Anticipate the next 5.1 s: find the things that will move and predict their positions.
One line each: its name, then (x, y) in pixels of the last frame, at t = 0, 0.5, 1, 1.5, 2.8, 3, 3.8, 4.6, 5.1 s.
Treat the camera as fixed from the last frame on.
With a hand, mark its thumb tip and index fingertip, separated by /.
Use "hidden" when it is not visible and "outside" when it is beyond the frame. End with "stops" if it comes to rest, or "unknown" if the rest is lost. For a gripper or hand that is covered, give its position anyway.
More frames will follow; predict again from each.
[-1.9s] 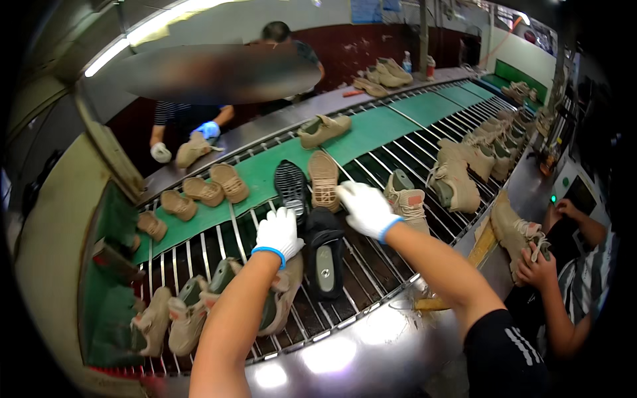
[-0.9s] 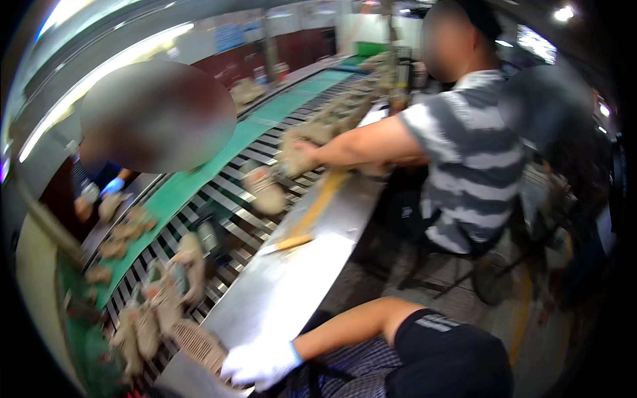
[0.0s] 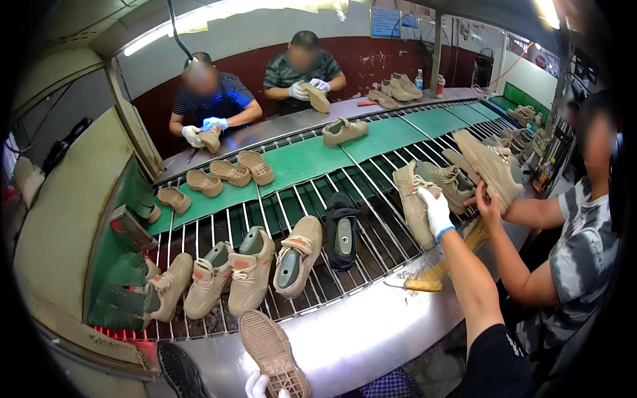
tan rubber sole: (273, 356) (273, 356) (274, 338) outside outside outside outside outside outside
tan laced shoe upper: (416, 203) outside (372, 373) outside outside outside outside outside outside
left hand: (285, 392)/(267, 380) outside/(335, 363) (256, 309)/(242, 305) outside/(341, 377) outside/(396, 382) outside/(406, 378) outside/(414, 383) outside outside/(290, 382)
right hand: (419, 192)/(423, 185) (385, 391)/(370, 359) (401, 355)/(362, 368) (411, 384)/(379, 393) (410, 396)/outside (418, 395)/outside outside outside outside

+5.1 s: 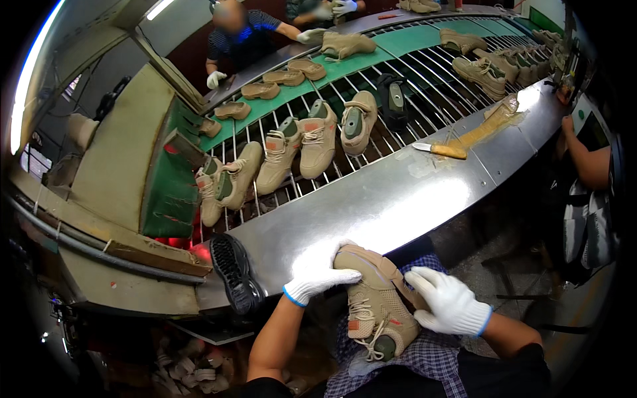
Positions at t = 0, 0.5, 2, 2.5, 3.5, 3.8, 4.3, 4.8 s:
tan rubber sole: (396, 279) (403, 277) (385, 279) (383, 273) (388, 264) (414, 287) (416, 296) (414, 304)
tan laced shoe upper: (374, 303) (377, 298) (370, 309) (369, 304) (372, 284) (395, 286) (377, 300) (397, 275)
left hand: (359, 280)/(356, 247) (367, 273)/(361, 246) (361, 240)/(362, 248) (346, 244)/(348, 238) (349, 287)/(343, 263) (399, 301)/(383, 266) (377, 308)/(368, 274) (396, 272)/(390, 256)
right hand: (417, 312)/(408, 280) (366, 246)/(366, 240) (400, 302)/(378, 274) (380, 289)/(379, 262) (427, 257)/(397, 257) (394, 262)/(383, 244) (434, 289)/(427, 287) (417, 326)/(415, 293)

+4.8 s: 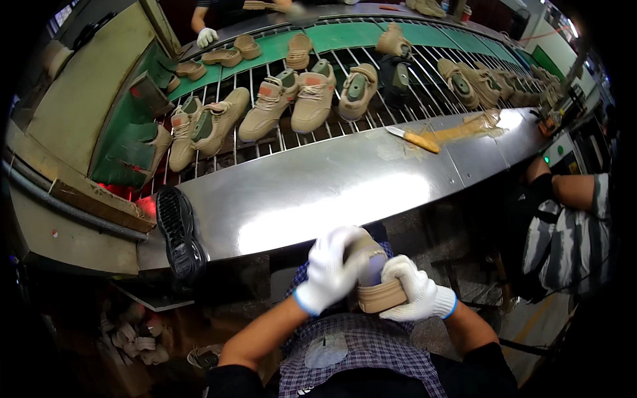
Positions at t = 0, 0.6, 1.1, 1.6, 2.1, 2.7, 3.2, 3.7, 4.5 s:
tan rubber sole: (382, 295) (371, 289) (363, 280) (378, 291) (293, 174) (297, 164) (295, 168) (291, 178) (284, 193)
tan laced shoe upper: (366, 261) (354, 256) (350, 253) (362, 269) (298, 197) (314, 180) (310, 177) (304, 195) (291, 212)
knife with yellow handle: (413, 138) (413, 138) (413, 138) (413, 138) (397, 139) (372, 140) (294, 210) (308, 144) (370, 167)
left hand: (367, 257)/(361, 238) (369, 301)/(347, 278) (366, 302)/(342, 277) (338, 301)/(324, 247) (252, 215)/(245, 222) (308, 216)/(252, 179) (292, 208)/(255, 174) (287, 221)/(263, 179) (328, 195)/(309, 158)
right hand: (382, 320)/(385, 283) (369, 307)/(369, 263) (369, 306)/(367, 257) (371, 311)/(358, 267) (394, 155)/(390, 137) (396, 143)/(394, 139) (291, 220)/(301, 211) (302, 154)/(328, 148) (366, 178)/(376, 167)

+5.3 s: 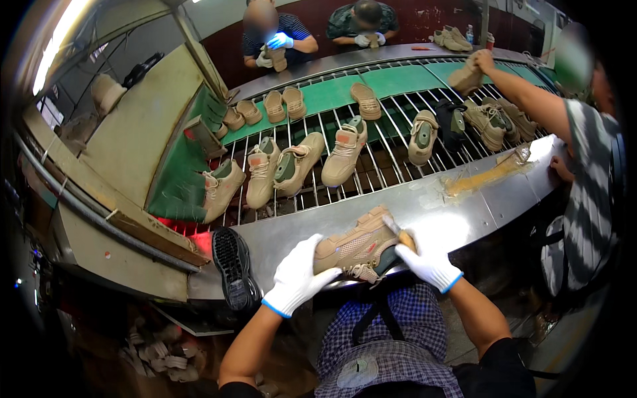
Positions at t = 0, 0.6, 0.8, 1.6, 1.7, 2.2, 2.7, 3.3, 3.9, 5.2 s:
tan rubber sole: (353, 231) (364, 234) (365, 244) (368, 215) (375, 220) (371, 247) (400, 134) stops
black rubber sole: (236, 269) (236, 269) (236, 269) (236, 269) (236, 269) (236, 269) (236, 269) (217, 259) (277, 278) (376, 302)
tan laced shoe upper: (358, 251) (366, 256) (367, 264) (362, 234) (367, 238) (361, 263) (387, 136) stops
black shoe upper: (450, 123) (450, 123) (450, 123) (450, 123) (450, 123) (450, 123) (449, 122) (481, 135) (410, 299) (387, 337)
knife with yellow handle: (401, 235) (412, 230) (437, 211) stops
left hand: (337, 274)/(319, 238) (343, 250)/(346, 232) (346, 260)/(359, 248) (383, 254)/(373, 226) (388, 269)/(386, 241) (354, 291)/(357, 278) (319, 266)/(311, 253) (257, 246)/(248, 232) (253, 238)/(262, 235) (371, 338)/(375, 292)
right hand: (396, 250)/(402, 237) (407, 241)/(417, 230) (426, 224)/(434, 205) (405, 220)/(404, 198) (410, 231)/(405, 216) (392, 261)/(370, 264) (448, 129)/(468, 121) (502, 157)/(486, 147) (424, 283)/(390, 289) (403, 329)/(385, 320)

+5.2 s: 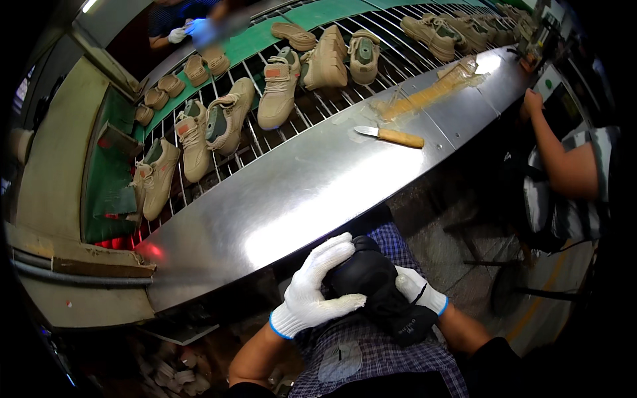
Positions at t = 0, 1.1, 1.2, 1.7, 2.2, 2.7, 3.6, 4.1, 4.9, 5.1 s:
black rubber sole: (353, 254) (291, 279) (290, 278) (292, 281) (277, 294) (279, 299) (352, 266) (320, 271) (309, 283) (302, 288)
black shoe upper: (380, 292) (306, 334) (305, 332) (288, 323) (283, 329) (283, 333) (343, 305) (291, 340) (275, 326) (266, 327)
left hand: (362, 301)/(348, 246) (260, 315)/(235, 278) (259, 312)/(236, 276) (246, 305)/(245, 277) (234, 314)/(238, 286) (230, 317)/(233, 288) (335, 321)/(314, 292) (321, 259)/(308, 239) (310, 312)/(280, 275) (309, 299)/(287, 259)
right hand: (394, 278)/(370, 269) (274, 270)/(250, 258) (272, 266)/(249, 257) (333, 310)/(301, 268) (310, 316)/(284, 279) (327, 327)/(294, 310) (381, 222)/(373, 198) (336, 282)/(331, 233) (316, 281)/(297, 246) (313, 291)/(295, 254)

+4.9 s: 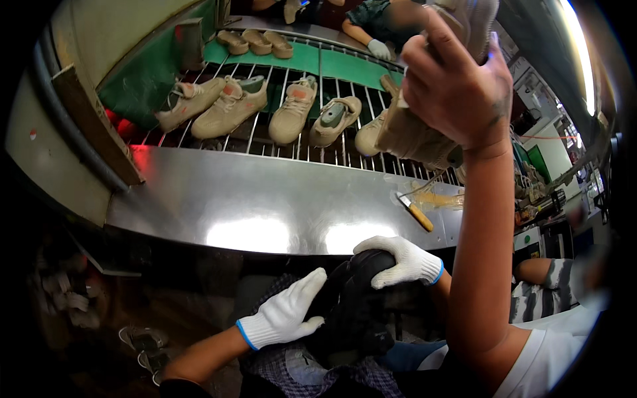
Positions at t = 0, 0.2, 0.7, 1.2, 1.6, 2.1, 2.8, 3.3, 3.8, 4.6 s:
black rubber sole: (336, 289) (334, 290) (327, 292) (299, 279) (307, 254) (303, 247) (323, 336) (325, 340) (326, 323) (321, 319)
black shoe upper: (360, 306) (357, 306) (344, 310) (318, 304) (310, 293) (309, 270) (326, 312) (324, 294) (320, 290) (314, 291)
left hand: (321, 314)/(323, 269) (335, 301)/(339, 259) (324, 299)/(330, 258) (289, 303)/(277, 273) (304, 240)/(306, 232) (251, 267)/(260, 268) (342, 273)/(339, 288) (316, 362)/(318, 326) (326, 339)/(310, 311) (288, 320)/(293, 261)
right hand: (370, 285)/(357, 252) (372, 290)/(357, 257) (358, 289)/(341, 257) (318, 284)/(315, 224) (294, 270)/(298, 208) (324, 298)/(343, 234) (355, 322)/(372, 269) (322, 357)/(334, 321) (323, 343)/(340, 304) (313, 340)/(313, 292)

